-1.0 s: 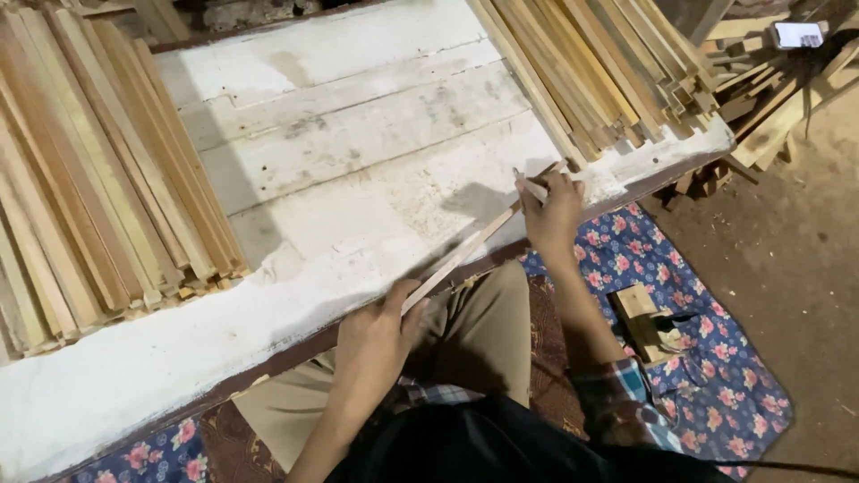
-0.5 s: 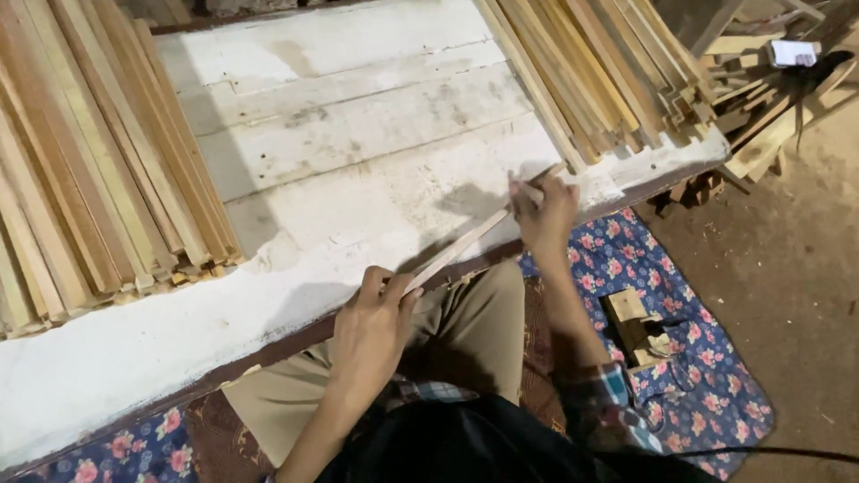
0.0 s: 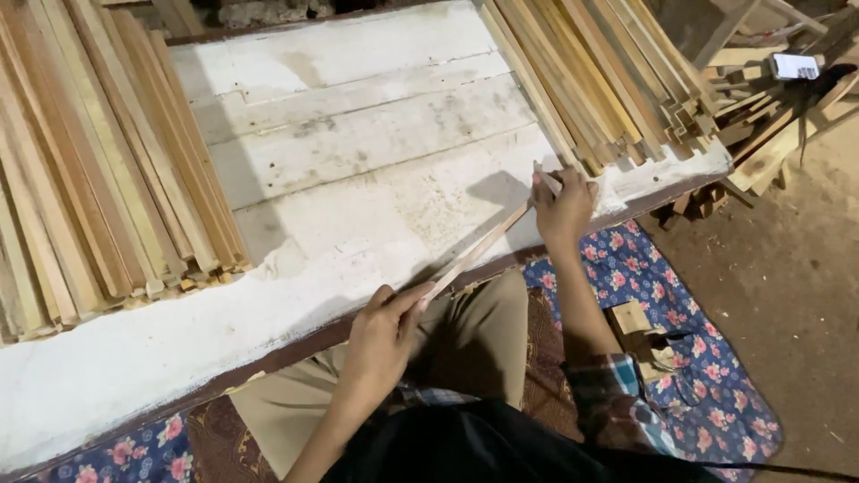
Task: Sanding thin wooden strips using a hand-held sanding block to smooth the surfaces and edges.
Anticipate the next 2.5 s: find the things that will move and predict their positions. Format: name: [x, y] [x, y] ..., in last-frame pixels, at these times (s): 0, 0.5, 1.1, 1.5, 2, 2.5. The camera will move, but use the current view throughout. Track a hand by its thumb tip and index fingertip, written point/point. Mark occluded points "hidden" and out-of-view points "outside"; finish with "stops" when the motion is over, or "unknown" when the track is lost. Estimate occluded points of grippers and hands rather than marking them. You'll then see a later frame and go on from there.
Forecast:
thin wooden strip: [483, 244] [477, 253] [486, 245] [483, 255] [485, 246] [390, 157]
small sanding block: [549, 182] [536, 197] [551, 170] [512, 222] [525, 206] [415, 166]
left hand: [420, 310]/[429, 286] [430, 316]/[431, 291] [430, 313]/[425, 299] [428, 318]/[430, 312] [427, 314]/[429, 307] [371, 289]/[365, 269]
right hand: [535, 179]/[551, 180] [521, 190]/[531, 194] [539, 170]/[553, 167] [499, 217]/[511, 219] [513, 206]/[520, 209] [376, 168]/[397, 180]

